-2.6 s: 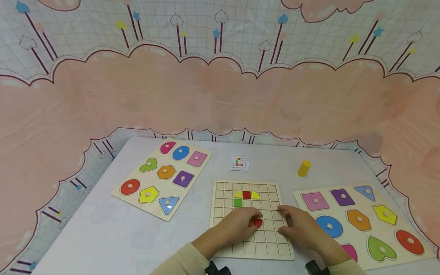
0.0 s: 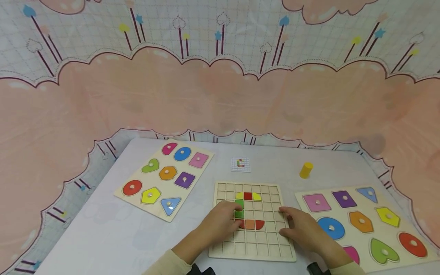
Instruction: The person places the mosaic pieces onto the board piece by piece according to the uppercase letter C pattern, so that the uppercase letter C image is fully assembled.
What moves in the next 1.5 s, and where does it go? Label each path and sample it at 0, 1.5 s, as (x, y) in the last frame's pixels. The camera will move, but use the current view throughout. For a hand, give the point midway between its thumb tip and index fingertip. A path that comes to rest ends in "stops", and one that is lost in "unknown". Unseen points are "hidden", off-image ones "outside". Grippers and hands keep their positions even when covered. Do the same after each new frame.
left hand: (238, 216) (199, 192)
right hand: (274, 220) (284, 202)

